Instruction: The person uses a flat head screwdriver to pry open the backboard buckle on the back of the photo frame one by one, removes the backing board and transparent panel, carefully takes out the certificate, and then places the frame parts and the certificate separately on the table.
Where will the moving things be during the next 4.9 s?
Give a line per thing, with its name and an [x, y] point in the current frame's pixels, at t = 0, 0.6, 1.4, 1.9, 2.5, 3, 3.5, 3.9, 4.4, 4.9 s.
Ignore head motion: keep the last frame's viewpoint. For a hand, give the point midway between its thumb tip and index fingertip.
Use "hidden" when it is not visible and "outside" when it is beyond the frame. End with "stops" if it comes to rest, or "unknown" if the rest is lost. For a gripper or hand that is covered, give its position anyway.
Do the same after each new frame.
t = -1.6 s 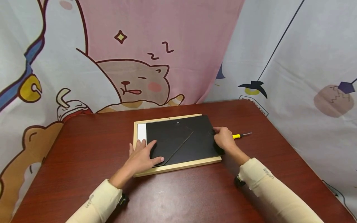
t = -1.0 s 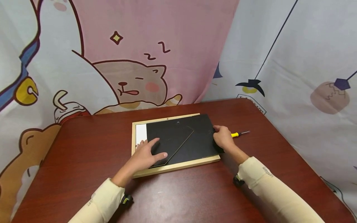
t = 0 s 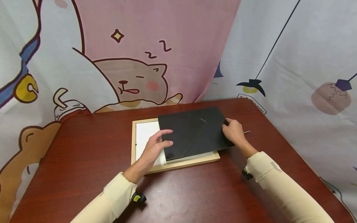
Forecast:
black backing board: [195, 133] [208, 133] [228, 119] [227, 111] [228, 114] stops
wooden photo frame with clear panel: [174, 144] [174, 144] [166, 144] [160, 145] stops
red-bordered certificate: [147, 136] [147, 136] [167, 143] [160, 144] stops
left hand: [176, 138] [186, 143] [160, 158] [153, 161] [153, 162] unknown
right hand: [230, 120] [242, 118] [264, 108] [261, 106] [258, 112] [253, 112] [251, 111] unknown

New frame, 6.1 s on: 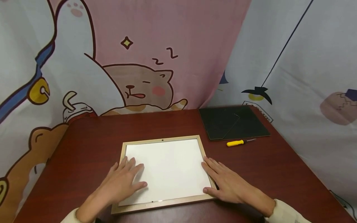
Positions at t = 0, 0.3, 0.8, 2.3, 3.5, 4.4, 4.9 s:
left hand: [148, 176] [142, 163] [141, 161] [140, 155] [142, 153] [139, 149] [135, 147]
right hand: [206, 177] [206, 177] [206, 176] [193, 149] [192, 148] [194, 142] [197, 138]

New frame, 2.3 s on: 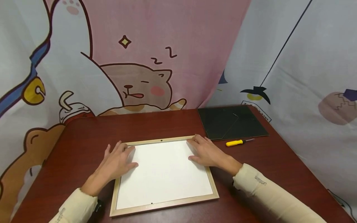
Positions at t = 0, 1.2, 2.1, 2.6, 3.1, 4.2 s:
red-bordered certificate: [163, 172] [163, 172] [163, 171] [163, 170] [164, 169] [168, 146]
left hand: [139, 156] [140, 154] [138, 149] [134, 148] [133, 145] [131, 144]
right hand: [192, 150] [191, 149] [193, 143] [197, 138] [202, 145] [208, 132]

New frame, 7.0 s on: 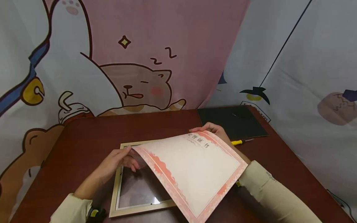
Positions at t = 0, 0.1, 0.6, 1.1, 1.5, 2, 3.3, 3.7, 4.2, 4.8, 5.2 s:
wooden photo frame with clear panel: [162, 173] [162, 173] [162, 173] [162, 173] [162, 173] [162, 173] [162, 173] [162, 174] [163, 180] [163, 186] [163, 186]
red-bordered certificate: [191, 168] [191, 170] [180, 164] [178, 164] [177, 164] [178, 166] [147, 120] [146, 120] [149, 128] [163, 132] [163, 132]
left hand: [138, 153] [139, 154] [139, 154] [137, 152] [137, 151] [139, 151] [116, 132] [116, 132] [121, 138] [131, 145] [139, 146]
right hand: [204, 134] [202, 136] [201, 138] [199, 137] [196, 139] [195, 140] [197, 151] [196, 156] unknown

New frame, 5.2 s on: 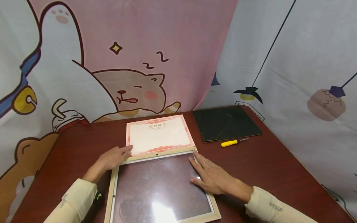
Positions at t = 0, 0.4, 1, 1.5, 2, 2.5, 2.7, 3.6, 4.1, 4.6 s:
left hand: [135, 150] [137, 148] [133, 149] [133, 165] [131, 168] [131, 168] [130, 168] [131, 170] [124, 168] [122, 171]

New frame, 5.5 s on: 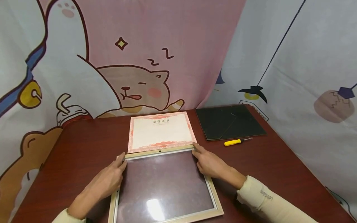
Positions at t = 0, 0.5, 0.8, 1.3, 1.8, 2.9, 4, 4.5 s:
left hand: [127, 167] [127, 168] [127, 167] [127, 167] [125, 168] [127, 168] [146, 169] [145, 170]
right hand: [199, 156] [199, 156] [198, 155] [198, 155] [200, 154] [198, 155] [189, 159] [193, 158]

